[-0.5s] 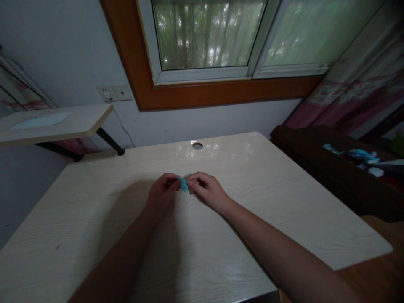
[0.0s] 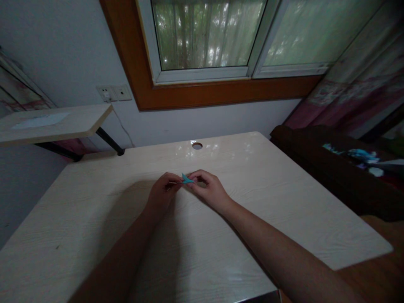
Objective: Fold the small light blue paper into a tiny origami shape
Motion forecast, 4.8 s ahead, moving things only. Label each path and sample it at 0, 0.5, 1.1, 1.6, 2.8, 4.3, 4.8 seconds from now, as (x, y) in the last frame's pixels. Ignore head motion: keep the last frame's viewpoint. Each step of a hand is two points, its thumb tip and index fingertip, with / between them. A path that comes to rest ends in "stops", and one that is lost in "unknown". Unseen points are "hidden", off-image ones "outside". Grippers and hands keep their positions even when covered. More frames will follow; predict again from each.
small light blue folded paper: (186, 180) (185, 182) (184, 181) (182, 182) (180, 188) (181, 188) (182, 191)
left hand: (182, 184)/(181, 183) (184, 187)/(180, 175) (182, 184)/(178, 173) (181, 182)/(178, 173) (181, 181)/(178, 168) (181, 182)/(180, 174) (183, 185)/(181, 175)
right hand: (188, 184)/(188, 180) (188, 184)/(187, 183) (188, 185)/(186, 181) (186, 188)/(185, 179) (185, 190)/(185, 186) (186, 190)/(184, 184) (187, 191)/(185, 190)

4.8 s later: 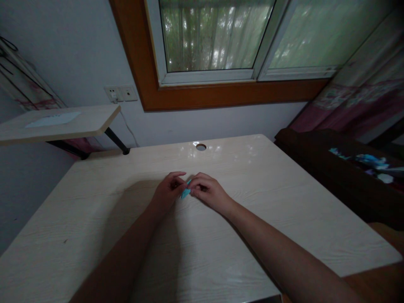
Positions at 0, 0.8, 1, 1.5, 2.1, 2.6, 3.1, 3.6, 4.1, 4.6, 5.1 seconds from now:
small light blue folded paper: (186, 191) (190, 179) (191, 179) (190, 180) (190, 181) (190, 182) (189, 182) (190, 181) (189, 183) (188, 182) (189, 180)
left hand: (188, 185)/(185, 175) (188, 187)/(185, 184) (190, 189)/(187, 186) (187, 187)/(186, 185) (188, 189)/(188, 188) (187, 188)/(187, 189) (187, 187)/(182, 181) (190, 187)/(185, 180) (189, 189)/(186, 181) (188, 188)/(185, 181) (189, 189)/(187, 189)
right hand: (191, 191)/(189, 190) (192, 187)/(191, 185) (192, 187)/(192, 185) (194, 185)/(192, 184) (194, 184)/(193, 187) (194, 183)/(194, 184) (193, 185)/(190, 185) (192, 187)/(188, 186) (193, 185)/(191, 187) (194, 183)/(191, 186) (193, 183)/(193, 182)

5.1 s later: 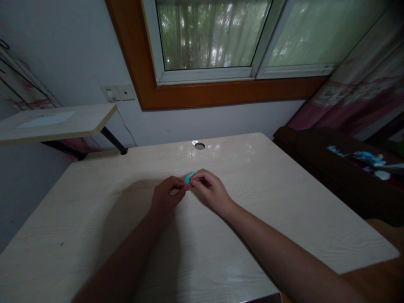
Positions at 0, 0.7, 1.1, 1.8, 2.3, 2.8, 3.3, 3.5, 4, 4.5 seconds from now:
left hand: (188, 188)/(186, 188) (188, 188)/(183, 182) stops

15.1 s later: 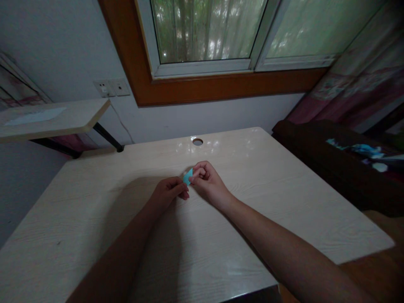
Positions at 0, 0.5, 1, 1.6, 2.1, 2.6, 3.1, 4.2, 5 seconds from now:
left hand: (189, 184)/(187, 192) (190, 185)/(188, 192) (189, 185)/(186, 191) (187, 184)/(186, 190) (188, 184)/(186, 191) (189, 184)/(187, 192) (188, 184)/(187, 191) (186, 180)/(187, 188) (180, 179)/(180, 172)

